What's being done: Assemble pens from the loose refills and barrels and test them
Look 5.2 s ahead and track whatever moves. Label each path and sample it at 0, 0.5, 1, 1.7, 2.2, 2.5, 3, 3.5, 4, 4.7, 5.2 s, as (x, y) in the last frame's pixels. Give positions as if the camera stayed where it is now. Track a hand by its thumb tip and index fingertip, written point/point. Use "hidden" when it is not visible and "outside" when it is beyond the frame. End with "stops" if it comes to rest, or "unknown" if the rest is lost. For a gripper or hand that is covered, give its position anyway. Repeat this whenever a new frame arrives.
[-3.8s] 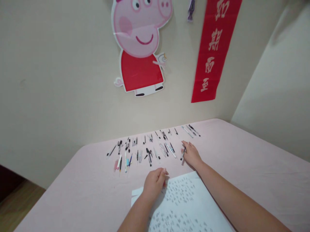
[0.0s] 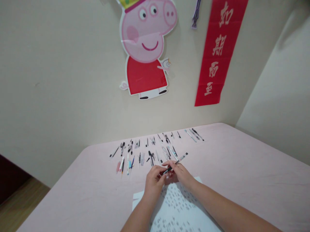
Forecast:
gel pen with black grip: (176, 163) (175, 164) (175, 165) (176, 164) (169, 163) (170, 163) (182, 142) (192, 140) (190, 138) (186, 135) (186, 134)
left hand: (165, 174)/(169, 171) (165, 175)/(169, 173) (165, 175)/(169, 173) (165, 174)/(168, 172) (162, 171)/(165, 170) (162, 171)/(164, 170) (164, 172)/(160, 162) (165, 173)/(163, 165) stops
right hand: (169, 161)/(162, 166) (168, 162)/(160, 167) (168, 163)/(159, 168) (168, 161)/(163, 163) (179, 151)/(177, 150) (179, 151)/(178, 152) (194, 144)/(193, 144) (197, 145)/(197, 144) (196, 145)/(194, 145) (191, 142)/(192, 143) (182, 142)/(179, 138)

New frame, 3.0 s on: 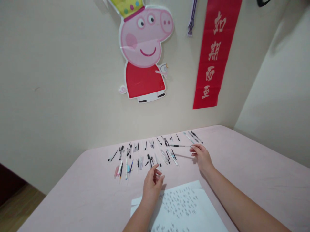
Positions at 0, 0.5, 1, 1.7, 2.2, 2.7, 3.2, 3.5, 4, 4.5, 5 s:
gel pen with black grip: (180, 146) (191, 144) (188, 141) (185, 138) stops
black ink refill: (177, 137) (177, 137) (177, 137) (177, 137) (177, 137) (177, 136) (179, 141) (181, 147) stops
left hand: (163, 176)/(159, 166) (164, 177)/(162, 169) (165, 177)/(162, 169) (165, 177)/(162, 169) (164, 178)/(163, 169) (165, 178)/(163, 170) (164, 178)/(164, 171) (164, 178)/(164, 171) (164, 177)/(164, 171) (163, 173)/(162, 171) (162, 171)/(165, 169)
right hand: (193, 147)/(192, 147) (196, 148)/(196, 147) (195, 148)/(193, 148) (190, 145)/(191, 146) (181, 145)/(178, 141) (177, 144)/(175, 140) (180, 151)/(177, 147) (183, 158)/(179, 153) (184, 157)/(179, 158) (180, 157)/(173, 152) (161, 173)/(165, 174)

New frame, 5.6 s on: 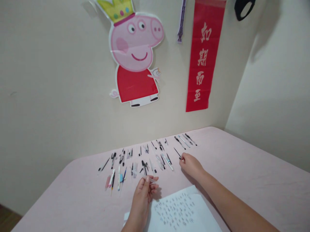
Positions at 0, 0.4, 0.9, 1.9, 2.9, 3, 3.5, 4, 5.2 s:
translucent pen barrel: (151, 179) (143, 178) (141, 176) (139, 176) (147, 179) (147, 179) (147, 180) (143, 178) (143, 178)
black ink refill: (177, 152) (177, 152) (177, 152) (157, 176) (147, 179) hidden hidden hidden hidden
left hand: (151, 177)/(153, 178) (147, 175)/(150, 179) (149, 176)/(149, 175) (144, 175)/(143, 176) (154, 178)/(153, 177) (155, 178)/(154, 177) (155, 180)/(154, 179) (148, 175)/(148, 175) (150, 177)/(150, 175)
right hand: (182, 161)/(182, 162) (185, 161)/(186, 161) (185, 160)/(185, 162) (175, 183)/(176, 180) (159, 176)/(164, 180) (158, 177)/(163, 183) (157, 181)/(162, 183) (159, 203)/(152, 205) (180, 159)/(178, 160)

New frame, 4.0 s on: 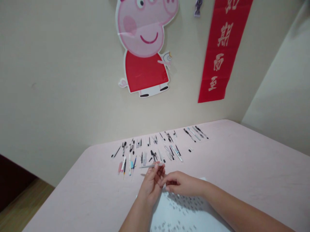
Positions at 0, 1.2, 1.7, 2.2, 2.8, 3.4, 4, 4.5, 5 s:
small black pen end cap: (190, 151) (188, 151) (169, 165) stops
left hand: (158, 164)/(158, 164) (160, 166)/(159, 164) (162, 166)/(160, 165) (163, 166)/(161, 165) (164, 167)/(162, 165) (163, 167)/(162, 168) (164, 168)/(163, 170) (164, 168)/(163, 166) (164, 168)/(162, 166)
right hand: (168, 190)/(162, 191) (190, 151)/(187, 152) (170, 167)/(168, 165) (169, 169)/(167, 166) (168, 168)/(168, 168) (169, 169)/(169, 172) (169, 169)/(169, 172) (169, 168)/(167, 168) (169, 168)/(168, 171)

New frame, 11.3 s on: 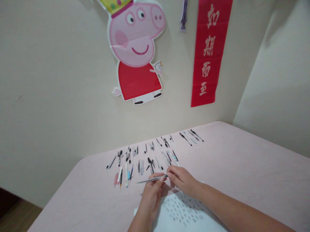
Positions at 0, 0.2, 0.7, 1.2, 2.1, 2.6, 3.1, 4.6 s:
translucent pen barrel: (151, 180) (152, 180) (152, 180) (153, 180) (172, 186) (180, 171) (172, 189) (173, 198)
small black pen end cap: (166, 176) (166, 177) (167, 176) (167, 177) (179, 203) (193, 176) (180, 174) (179, 189)
left hand: (164, 177)/(162, 176) (165, 179)/(163, 176) (166, 178)/(163, 177) (165, 178)/(163, 177) (181, 193)/(180, 195) (160, 201)/(164, 199) (165, 226)/(165, 205) (164, 228)/(165, 207)
right hand: (167, 174)/(170, 180) (167, 175)/(170, 180) (167, 174)/(171, 182) (166, 174)/(172, 182) (172, 183)/(161, 175) (170, 170)/(165, 168) (163, 206)/(163, 205) (170, 211)/(167, 214)

